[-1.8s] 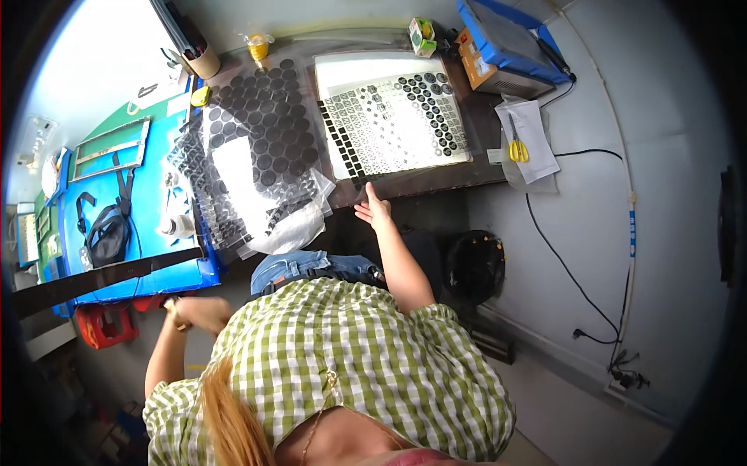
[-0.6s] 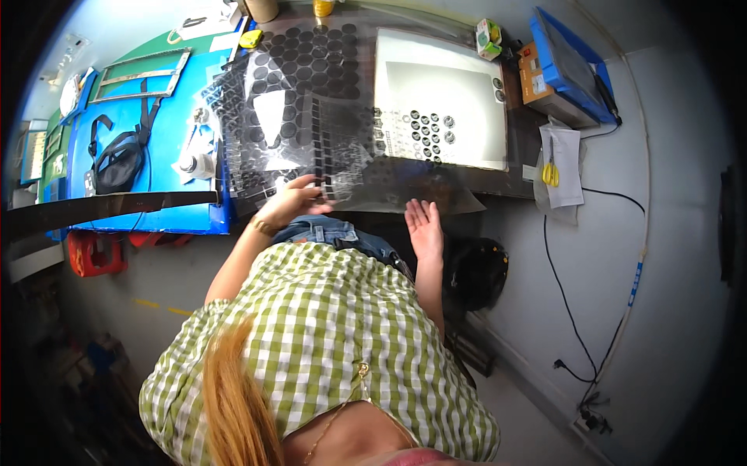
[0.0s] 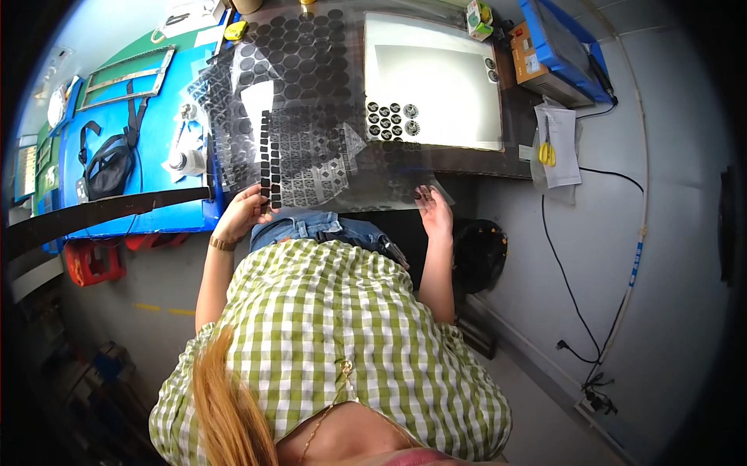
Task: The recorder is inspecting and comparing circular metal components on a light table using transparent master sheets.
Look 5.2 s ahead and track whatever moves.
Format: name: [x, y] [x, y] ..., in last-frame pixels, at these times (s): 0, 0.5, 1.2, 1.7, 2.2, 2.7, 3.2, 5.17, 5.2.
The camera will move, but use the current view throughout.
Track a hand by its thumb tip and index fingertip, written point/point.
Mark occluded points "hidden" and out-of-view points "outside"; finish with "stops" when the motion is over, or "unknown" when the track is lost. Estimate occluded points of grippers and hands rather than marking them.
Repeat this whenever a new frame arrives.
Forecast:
transparent film sheet printed with black logos and squares: [348, 154] [340, 155] [368, 92] [380, 111] [387, 136] [390, 138] [392, 144] [387, 151] [387, 151]
left hand: [263, 197]/[273, 190] [269, 198]/[272, 188] [235, 167]/[265, 157] [243, 164]/[255, 170] [213, 173]/[222, 163] [202, 171]/[213, 165] [199, 171]/[208, 158] [210, 187]/[207, 159] [209, 188]/[207, 158]
right hand: [435, 192]/[431, 187] [434, 193]/[435, 184] [538, 181]/[545, 162] [555, 197]/[564, 177] [563, 201]/[552, 169] [573, 210]/[550, 170] [574, 216]/[551, 173] [568, 212]/[549, 174] [568, 212]/[549, 174]

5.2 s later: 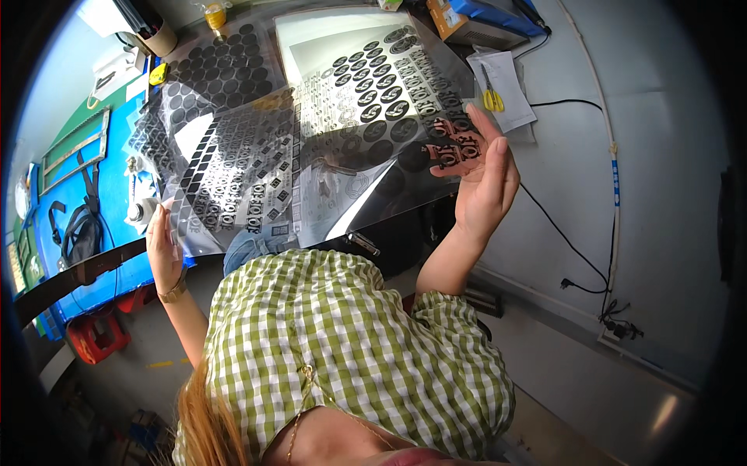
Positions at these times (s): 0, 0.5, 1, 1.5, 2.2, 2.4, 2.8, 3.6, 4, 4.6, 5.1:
transparent film sheet printed with black logos and squares: [310, 142] [311, 145] [283, 146] [300, 148] [313, 155] [349, 165] [361, 166] [273, 129] [246, 127] [238, 128] [245, 123]
left hand: [172, 231]/[161, 203] [159, 221]/[165, 206] [168, 206]/[178, 200] [235, 204]/[243, 205] [268, 208]/[270, 197] [283, 210]/[287, 197] [288, 209]/[296, 196] [212, 189]/[217, 172] [209, 207]/[211, 207] [210, 218]/[210, 220] [218, 210]/[217, 216]
right hand: [508, 142]/[477, 110] [508, 145]/[475, 115] [509, 133]/[477, 104] [416, 121]/[410, 126] [415, 171]/[411, 166] [422, 209]/[422, 205] [415, 220]/[418, 216] [381, 174]/[373, 168] [362, 140]/[357, 137] [333, 152]/[347, 133] [339, 163]/[342, 143]

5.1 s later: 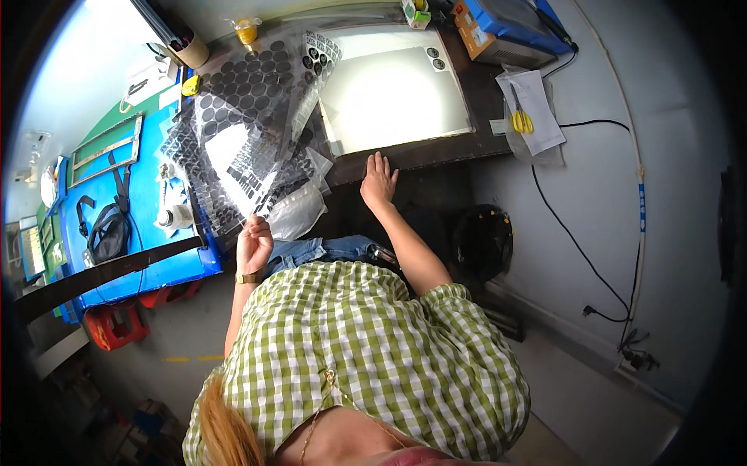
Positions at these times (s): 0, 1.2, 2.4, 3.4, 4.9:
transparent film sheet printed with black logos and squares: [280, 134] [329, 166] [355, 164] [356, 164] [327, 174]
left hand: [251, 216]/[251, 222] [302, 223]/[306, 215] [296, 220]/[301, 214] [290, 215]/[276, 196] [276, 238]/[272, 221]
right hand: [371, 176]/[374, 156] [381, 167]/[380, 157] [392, 202]/[386, 194] [397, 197]/[392, 184] [391, 198]/[380, 194]

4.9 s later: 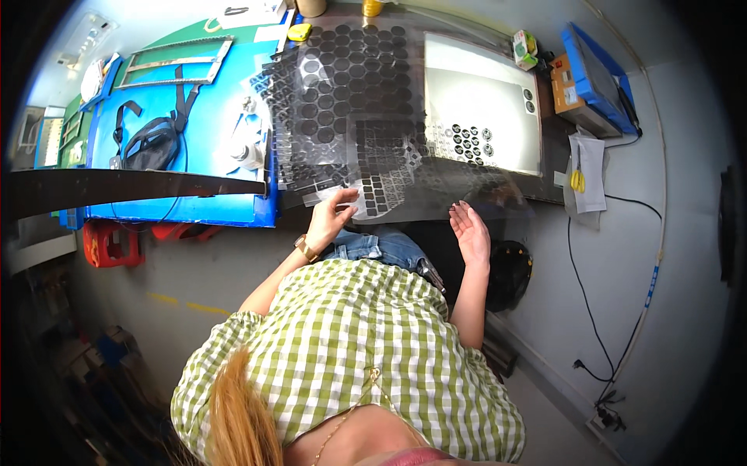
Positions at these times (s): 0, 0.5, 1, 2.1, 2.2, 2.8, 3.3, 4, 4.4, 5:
transparent film sheet printed with black logos and squares: [426, 169] [404, 176] [411, 174] [446, 119] [462, 114] [500, 109] [505, 107] [507, 99] [502, 104] [489, 111]
left hand: [355, 211]/[356, 193] [343, 206]/[341, 196] [351, 193]/[359, 184] [347, 101]/[349, 100] [367, 96]/[366, 94] [401, 97]/[398, 94] [398, 103]/[396, 101] [395, 89]/[394, 86] stops
right hand: [473, 210]/[462, 204] [470, 210]/[461, 203] [491, 202]/[480, 193] [525, 143]/[520, 143] [538, 138]/[533, 138] [568, 128]/[565, 127] [574, 126]/[571, 125] [574, 130]/[570, 128] [566, 129]/[561, 127] [542, 135]/[536, 134]

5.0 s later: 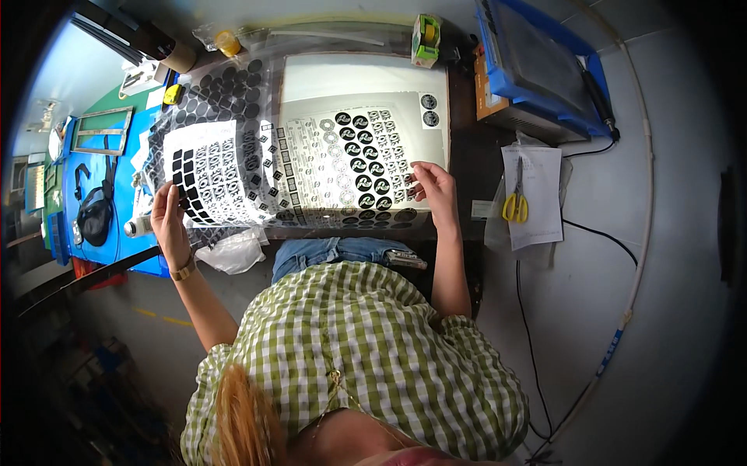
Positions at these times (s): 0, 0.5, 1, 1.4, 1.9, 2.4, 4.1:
transparent film sheet printed with black logos and squares: [298, 167] [298, 167] [300, 167] [327, 164] [353, 153] stops
left hand: [172, 190]/[174, 181] [171, 191]/[173, 184] [172, 190]/[174, 183] [219, 164]/[225, 163] [271, 173]/[267, 171] stops
right hand: [418, 169]/[413, 166] [417, 169]/[411, 165] [418, 167]/[412, 165] [427, 158]/[422, 156] [440, 144]/[440, 144] stops

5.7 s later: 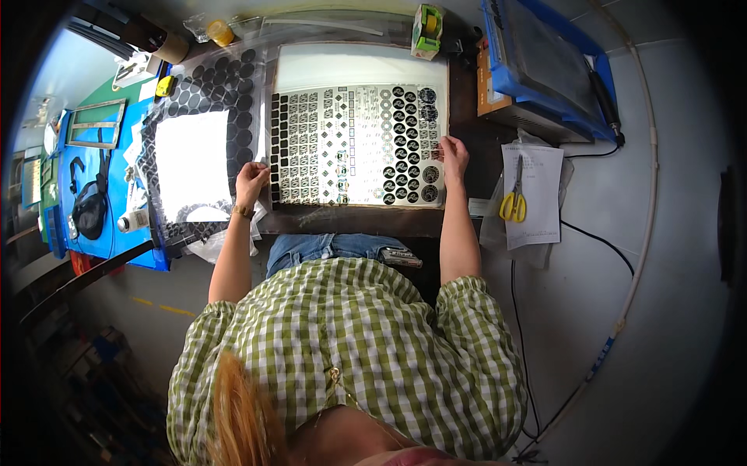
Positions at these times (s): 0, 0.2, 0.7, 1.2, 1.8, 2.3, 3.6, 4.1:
transparent film sheet printed with black logos and squares: [354, 147] [351, 156] [265, 142] stops
translucent sheet with two round black logos: [362, 144] [362, 144] [362, 144] [348, 142] [344, 142] [343, 147] [355, 151] [362, 151]
left hand: [266, 168]/[264, 168] [264, 183]/[269, 184] [200, 199]/[203, 190] [211, 205]/[213, 198] [204, 204]/[205, 195] [205, 207]/[206, 199] [204, 210]/[206, 204] [205, 211]/[208, 208]
right hand: [444, 138]/[444, 138] [443, 148]/[438, 148] [443, 168]/[448, 163] [410, 163]/[436, 155] [406, 158]/[429, 152] [409, 165]/[413, 158] [426, 173]/[423, 169] [434, 174]/[431, 170]

